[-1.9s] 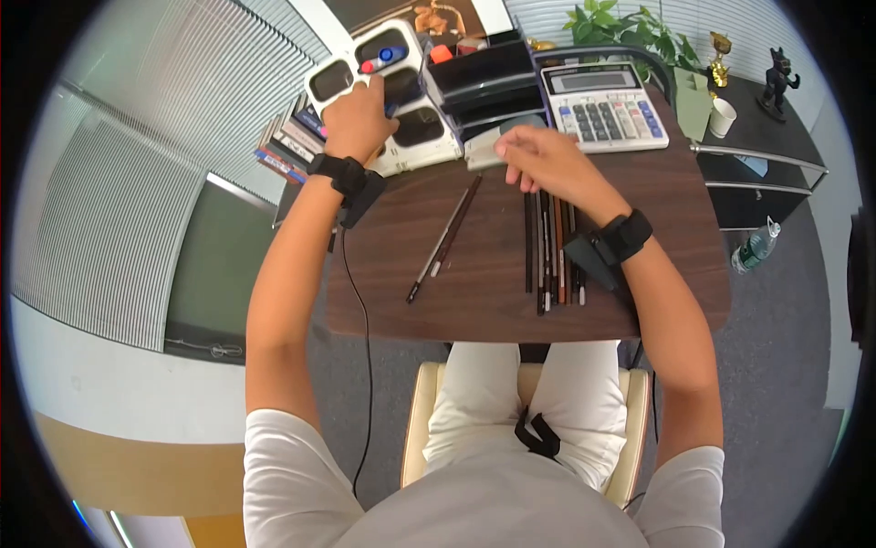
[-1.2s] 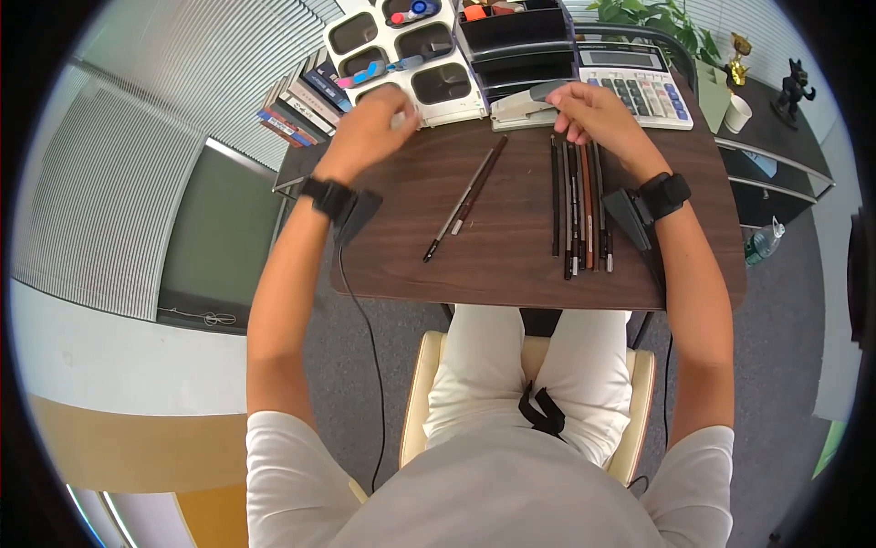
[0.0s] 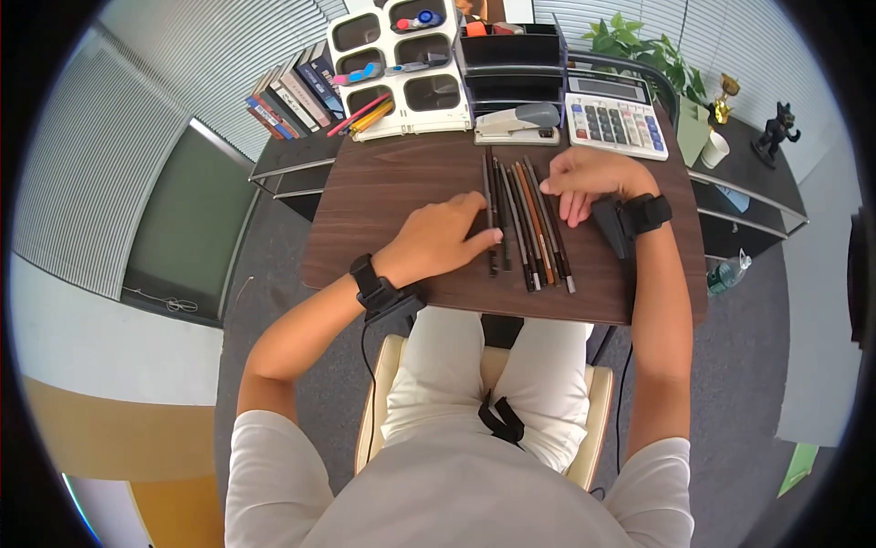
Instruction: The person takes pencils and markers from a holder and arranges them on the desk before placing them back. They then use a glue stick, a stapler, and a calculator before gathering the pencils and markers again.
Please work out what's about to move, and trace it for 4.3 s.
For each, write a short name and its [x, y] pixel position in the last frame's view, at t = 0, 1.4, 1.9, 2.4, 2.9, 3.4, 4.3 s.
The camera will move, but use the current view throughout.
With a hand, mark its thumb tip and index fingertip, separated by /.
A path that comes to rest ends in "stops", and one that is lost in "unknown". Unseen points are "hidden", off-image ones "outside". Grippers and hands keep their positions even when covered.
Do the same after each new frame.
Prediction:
bunch of dark pencils: [527, 223] [462, 203] [452, 217] [451, 237] [440, 269] stops
left hand: [494, 230]/[475, 208] [468, 239]/[496, 199] [478, 235]/[499, 196] [479, 225]/[504, 188] [492, 174]/[503, 115] [474, 151]/[492, 105] [444, 168]/[446, 108]
right hand: [541, 186]/[560, 193] [530, 169]/[534, 181] [533, 158]/[531, 163] [531, 166]/[538, 151] [547, 144]/[534, 87] [466, 158]/[391, 129] [427, 165]/[345, 150]

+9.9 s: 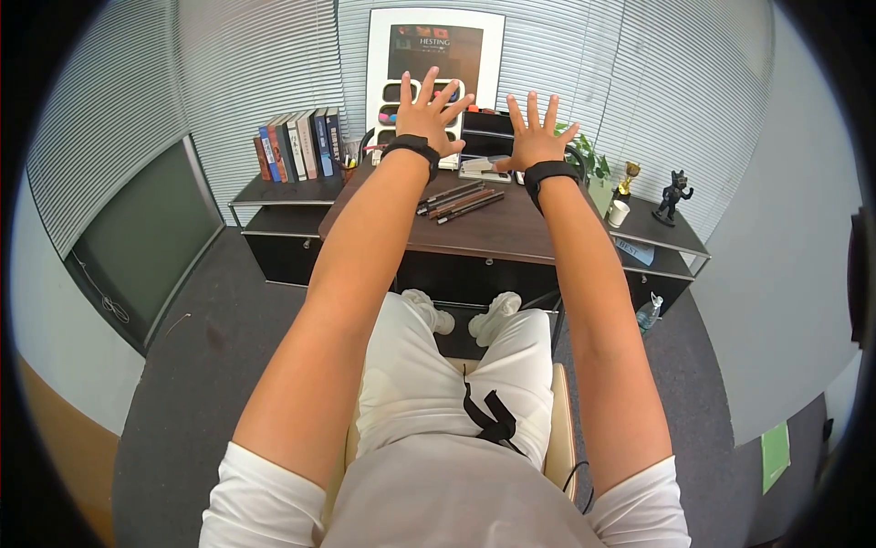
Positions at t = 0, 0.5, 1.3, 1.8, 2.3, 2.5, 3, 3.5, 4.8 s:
bunch of dark pencils: [461, 201] [461, 201] [461, 201] [461, 201] [461, 201] [461, 201] [474, 191] [458, 173] [467, 137]

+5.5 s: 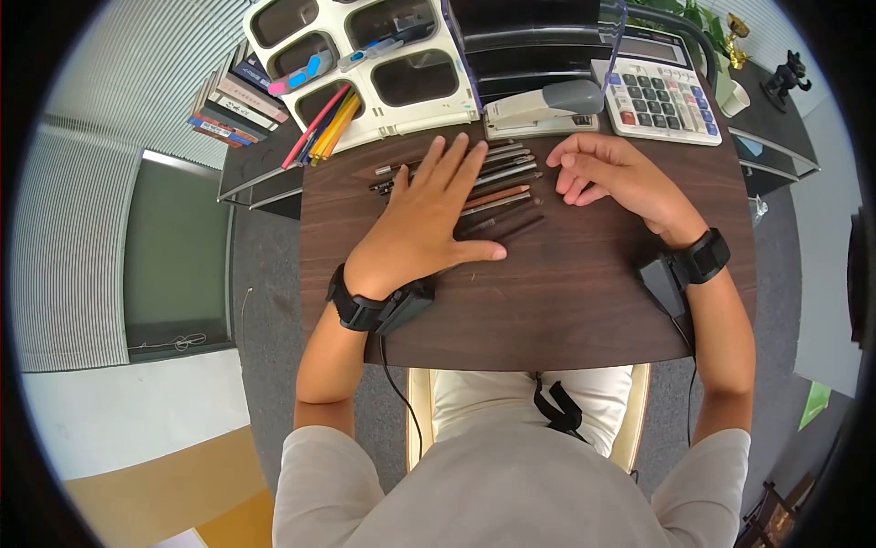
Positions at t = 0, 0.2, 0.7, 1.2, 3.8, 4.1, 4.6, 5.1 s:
bunch of dark pencils: [465, 189] [470, 194] [473, 192] [480, 202] [475, 213] [474, 213] [484, 192] [451, 162]
left hand: [496, 254]/[487, 147] [493, 278]/[497, 156] [472, 240]/[479, 155] [483, 242]/[483, 168] [466, 242]/[479, 201] [465, 232]/[482, 196] [471, 209]/[475, 176] [495, 162]/[482, 157]

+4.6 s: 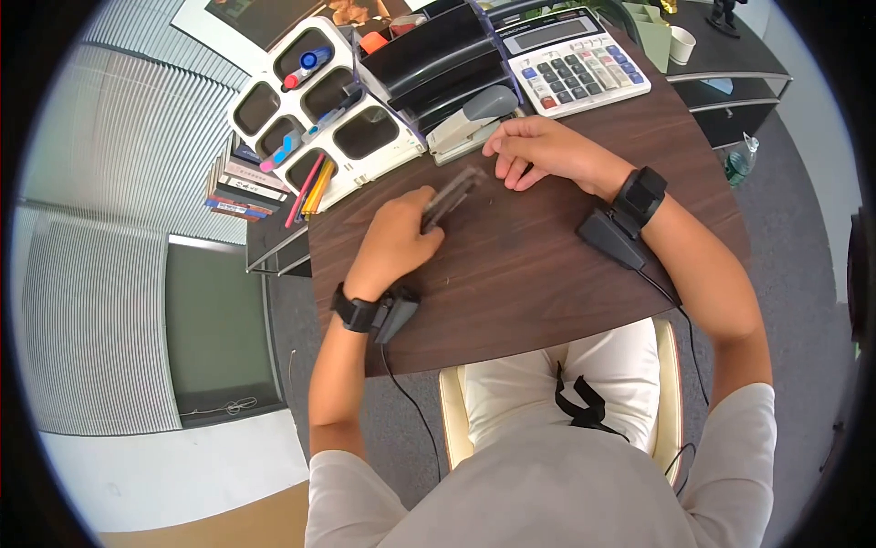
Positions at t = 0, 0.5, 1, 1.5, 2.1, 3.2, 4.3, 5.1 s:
bunch of dark pencils: [438, 208] [384, 190] [443, 210] [502, 198] [365, 198] [370, 152] stops
left hand: [431, 225]/[427, 198] [419, 180]/[410, 180] [475, 201]/[469, 211] [529, 225]/[521, 203] [376, 217]/[391, 212] [309, 177]/[332, 169] [453, 206]/[455, 190] [452, 202]/[456, 191]
right hand: [494, 142]/[488, 158] [492, 140]/[489, 161] [466, 175]/[477, 193] [483, 132]/[491, 151] [463, 172]/[460, 194] [465, 199]/[468, 212] [476, 209]/[468, 207] [479, 210]/[470, 206]

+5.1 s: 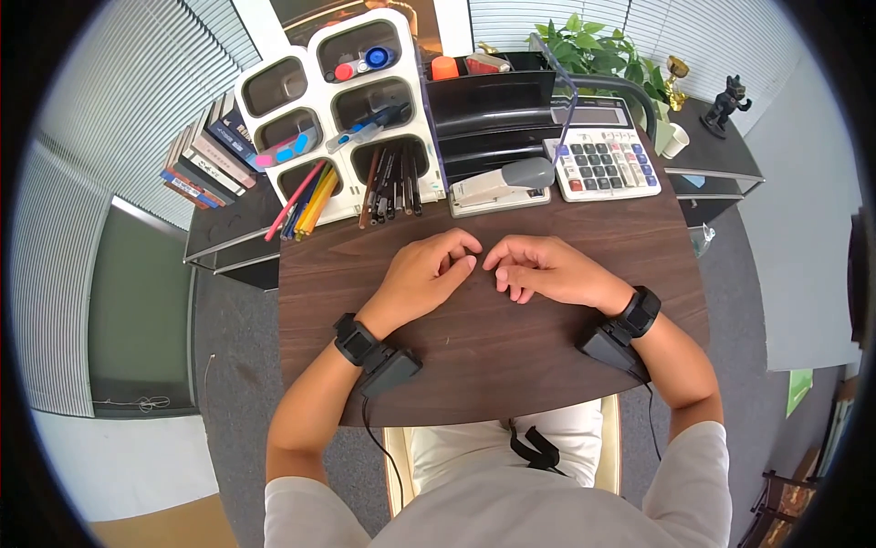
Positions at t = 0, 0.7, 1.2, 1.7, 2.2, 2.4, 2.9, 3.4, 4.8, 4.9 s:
orange glue stick: [443, 68] [443, 68] [475, 123] [511, 195] [511, 193] [533, 256] [567, 239] [587, 204] [445, 37] [444, 37]
left hand: [471, 261]/[475, 250] [463, 259]/[465, 252] [464, 259]/[463, 256] [451, 238]/[458, 225] [444, 225]/[460, 229] [447, 230]/[461, 236] [457, 244]/[465, 236] [458, 247]/[465, 238] [460, 253]/[467, 244] [461, 253]/[468, 245]
right hand: [503, 278]/[489, 270] [545, 124]/[548, 121] [427, 61]/[444, 50] [516, 153]/[521, 141] [493, 183]/[503, 174] [519, 214]/[532, 224] [555, 197]/[564, 232] [552, 187]/[567, 220] [444, 12]/outside [438, 11]/outside

